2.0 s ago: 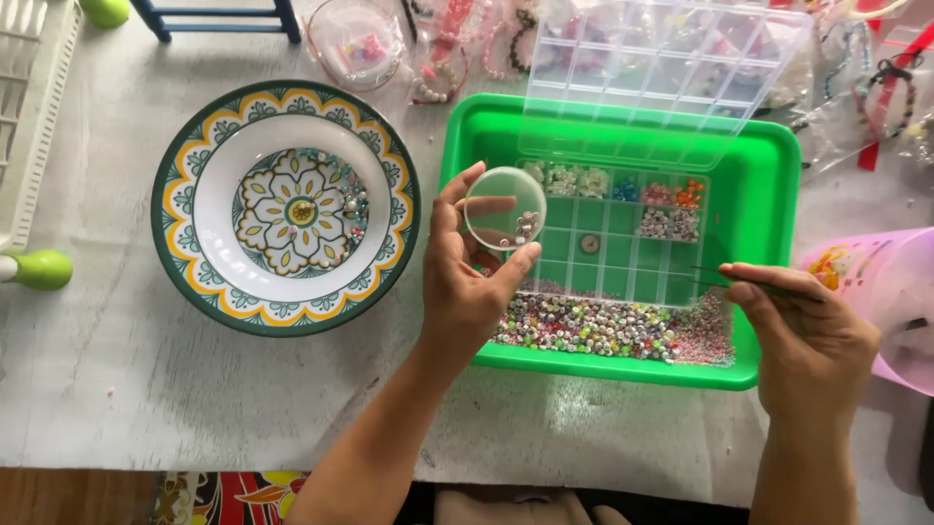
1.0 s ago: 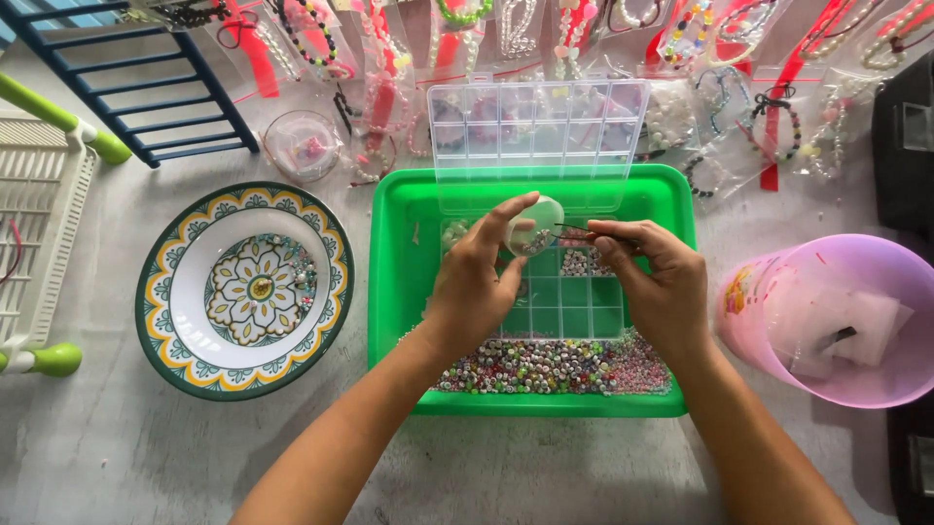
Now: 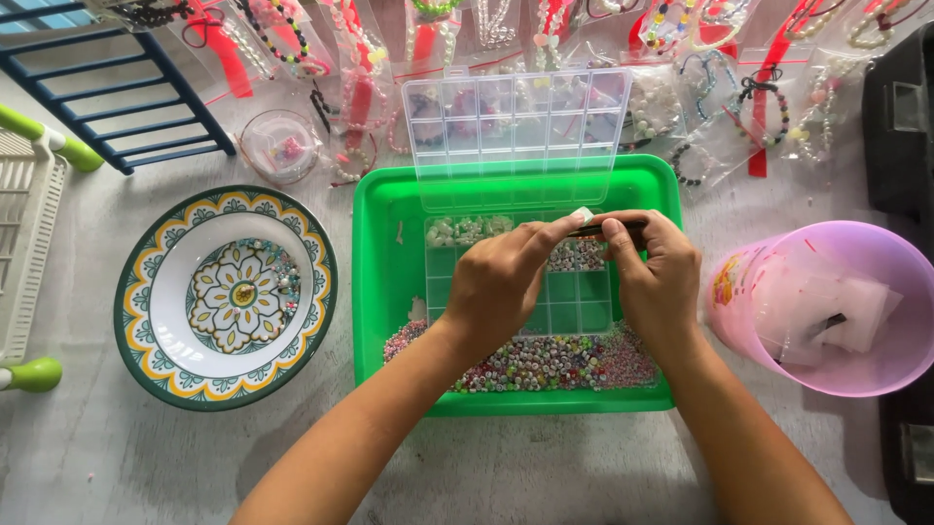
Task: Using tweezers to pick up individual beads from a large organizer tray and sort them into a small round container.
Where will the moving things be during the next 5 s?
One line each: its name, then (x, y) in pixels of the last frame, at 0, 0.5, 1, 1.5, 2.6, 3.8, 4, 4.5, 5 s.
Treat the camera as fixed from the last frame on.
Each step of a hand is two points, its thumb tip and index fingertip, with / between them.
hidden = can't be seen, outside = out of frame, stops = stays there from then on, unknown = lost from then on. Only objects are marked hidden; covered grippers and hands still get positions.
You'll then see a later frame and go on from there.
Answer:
small round clear container: (572, 223) (578, 230) (576, 226) (581, 224) (494, 327) (497, 332) (504, 339) stops
black tweezers: (606, 227) (620, 229) (616, 230) (616, 233) (573, 382) (628, 354) (627, 353) (595, 349) (617, 349)
left hand: (542, 251)/(582, 215) (542, 254)/(585, 236) (548, 251)/(583, 234) (552, 249)/(583, 230) (523, 367)/(487, 293) (524, 373)/(485, 301) (527, 378)/(496, 305) stops
right hand: (611, 220)/(597, 221) (616, 219)/(600, 220) (615, 224)/(599, 224) (611, 226)/(598, 228) (569, 390)/(566, 386) (620, 352)/(621, 348) (615, 353)/(617, 348) (590, 355)/(595, 348) (613, 349)/(617, 345)

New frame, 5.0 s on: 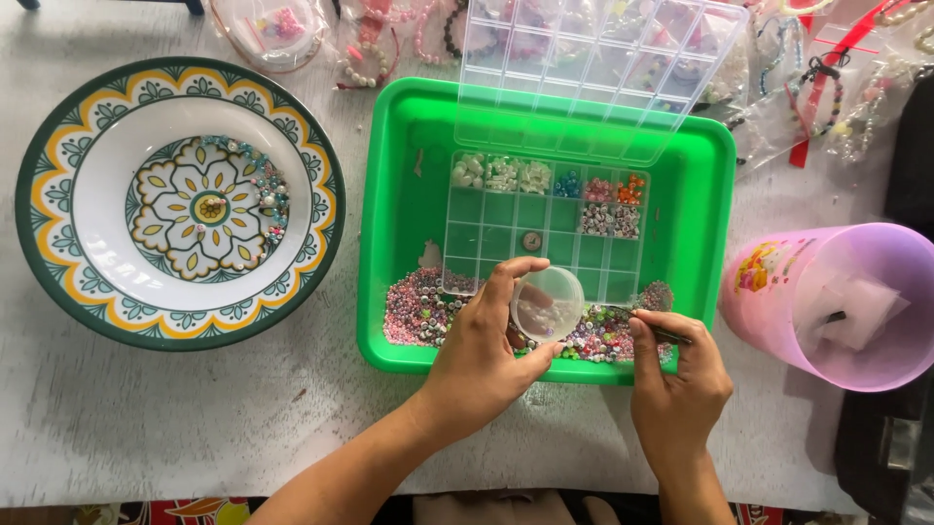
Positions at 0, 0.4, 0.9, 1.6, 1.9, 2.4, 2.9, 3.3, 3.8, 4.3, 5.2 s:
small round clear container: (547, 302) (547, 305) (548, 305) (548, 305) (547, 305) (548, 305) (547, 305) (545, 302) (562, 305) (558, 243) (552, 249)
black tweezers: (645, 322) (651, 326) (662, 327) (653, 335) (647, 334) (626, 337) (621, 333) (647, 335) (635, 336) (641, 297) (647, 331)
left hand: (558, 348)/(544, 267) (558, 350)/(546, 269) (555, 350)/(547, 269) (556, 351)/(548, 270) (554, 350)/(546, 269) (554, 349)/(547, 268) (553, 348)/(548, 269) (552, 345)/(541, 265) (590, 359)/(556, 259) (572, 289)/(558, 203) (565, 295)/(552, 207)
right hand: (641, 323)/(645, 318) (643, 323)/(648, 321) (658, 332)/(667, 327) (639, 339)/(650, 331) (638, 335)/(646, 330) (613, 337)/(616, 333) (616, 341)/(626, 337) (639, 332)/(643, 330) (622, 334)/(624, 329) (636, 298)/(645, 293) (635, 333)/(635, 328)

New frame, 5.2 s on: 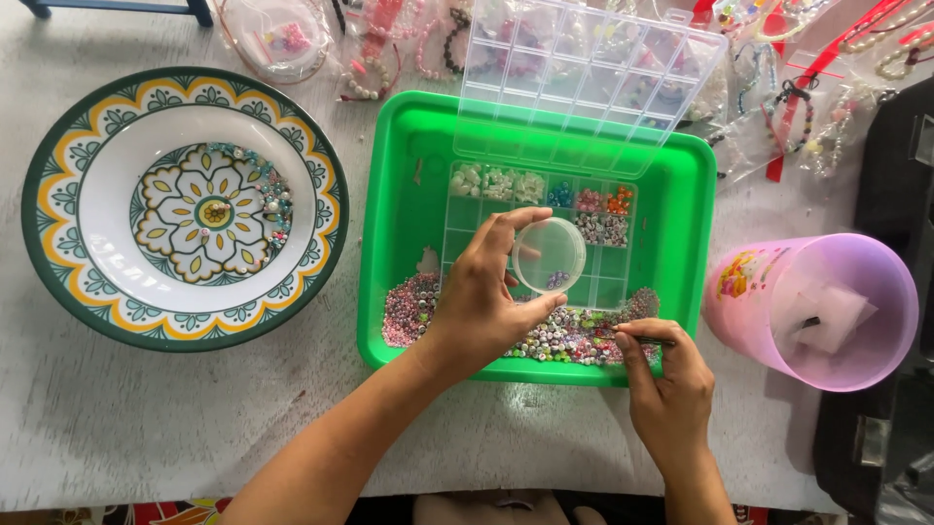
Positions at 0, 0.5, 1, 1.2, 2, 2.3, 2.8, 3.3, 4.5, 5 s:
black tweezers: (638, 335) (654, 295) (653, 340) (648, 338) (621, 331) (613, 350) (639, 353) (642, 310) (621, 342) (640, 330)
left hand: (561, 299)/(548, 216) (560, 303)/(552, 221) (562, 301)/(551, 220) (560, 301)/(551, 220) (561, 306)/(558, 227) stops
right hand: (626, 337)/(627, 333) (654, 299)/(659, 294) (638, 337)/(638, 334) (633, 337)/(633, 335) (610, 335)/(609, 327) (600, 358)/(597, 348) (632, 356)/(630, 352) (635, 312)/(642, 307) (605, 343)/(610, 341) (624, 330)/(632, 326)

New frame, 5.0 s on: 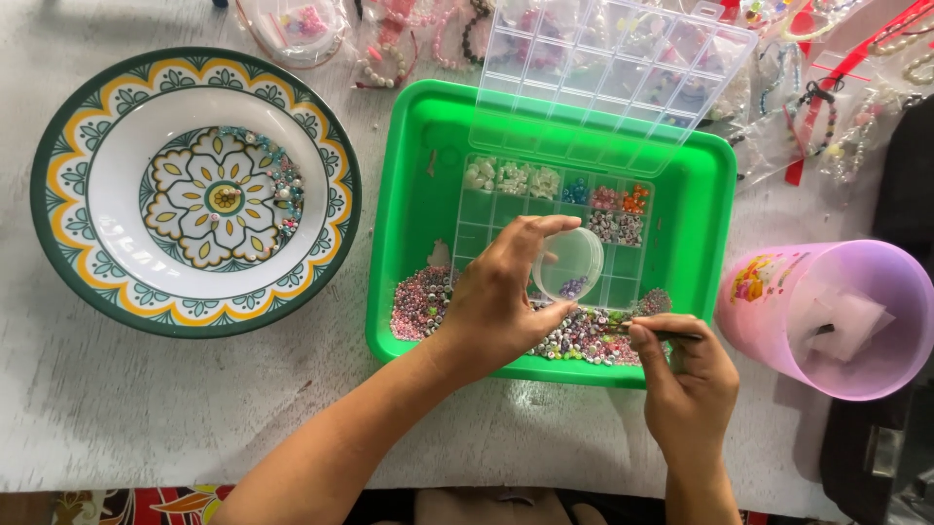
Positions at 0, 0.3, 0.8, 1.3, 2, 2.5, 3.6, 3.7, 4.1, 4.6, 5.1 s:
black tweezers: (652, 331) (661, 296) (624, 337) (642, 323) (637, 343) (634, 348) (633, 333) (617, 344) (616, 344) (651, 289) (611, 347)
right hand: (636, 331)/(645, 327) (655, 295)/(667, 291) (610, 337)/(616, 333) (631, 323)/(643, 321) (626, 342)/(626, 340) (628, 350)/(629, 348) (617, 334)/(619, 332) (605, 344)/(606, 342) (600, 346)/(603, 341) (642, 289)/(650, 283) (595, 349)/(595, 344)

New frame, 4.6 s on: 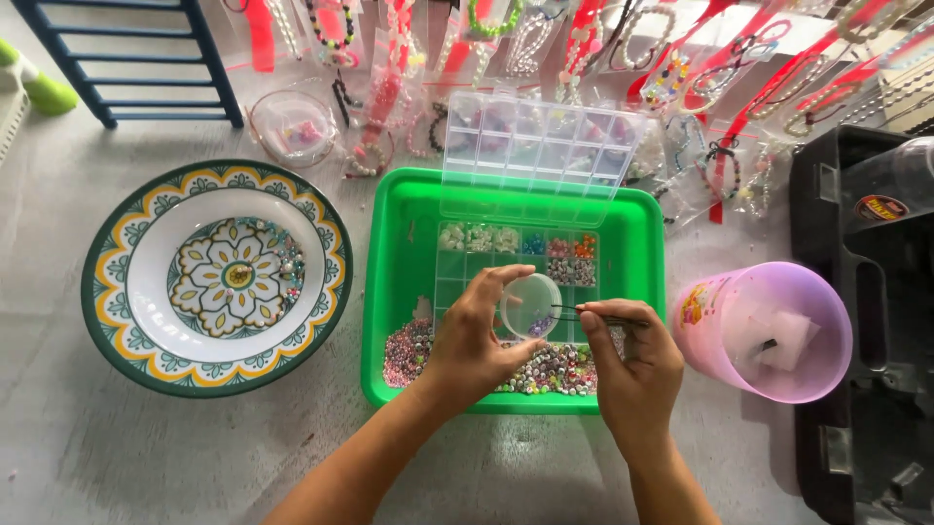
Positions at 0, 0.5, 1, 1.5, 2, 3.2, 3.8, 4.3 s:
small round clear container: (530, 306) (521, 298) (523, 299) (510, 288) (497, 278) (503, 281) (516, 289) (518, 293)
black tweezers: (595, 315) (575, 372) (599, 373) (575, 359) (547, 373) (579, 364) (591, 374) (576, 383)
left hand: (543, 345)/(533, 274) (536, 336)/(521, 266) (539, 337)/(519, 265) (531, 322)/(500, 257) (520, 307)/(483, 246) (525, 314)/(491, 251) (536, 326)/(505, 257) (537, 330)/(509, 260)
right hand: (589, 316)/(594, 311) (562, 375)/(561, 371) (583, 373)/(586, 373) (558, 362)/(560, 359) (531, 368)/(532, 370) (565, 367)/(563, 359) (584, 373)/(585, 369) (567, 386)/(568, 381)

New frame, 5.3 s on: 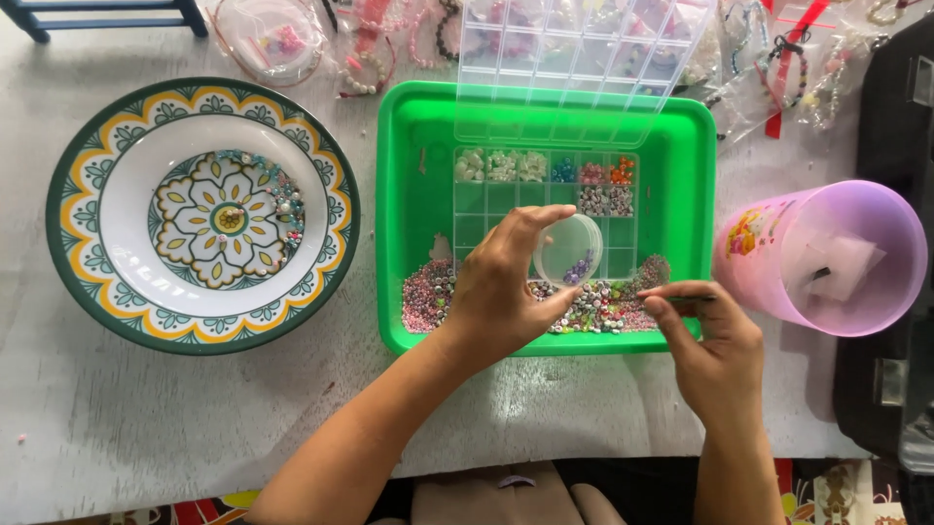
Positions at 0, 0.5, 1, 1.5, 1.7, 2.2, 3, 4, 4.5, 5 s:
small round clear container: (566, 249) (570, 251) (569, 252) (564, 244) (564, 243) (571, 252) (528, 205) (522, 206) (521, 207) (510, 201)
black tweezers: (671, 296) (653, 325) (656, 288) (647, 327) (639, 327) (646, 254) (622, 266) (681, 306) (560, 319) (592, 319)
left hand: (577, 292)/(569, 215) (579, 292)/(573, 217) (573, 295)/(575, 214) (577, 283)/(560, 207) (576, 283)/(560, 204) (584, 294)/(571, 216) (550, 252)/(519, 166) (545, 250)/(510, 168) (544, 250)/(507, 168) (537, 243)/(496, 162)
right hand: (650, 300)/(655, 299) (638, 327)/(639, 325) (643, 291)/(645, 290) (639, 330)/(640, 324) (634, 334)/(637, 326) (630, 255)/(638, 249) (607, 265)/(612, 267) (665, 300)/(668, 304) (546, 323)/(546, 317) (579, 318)/(583, 318)

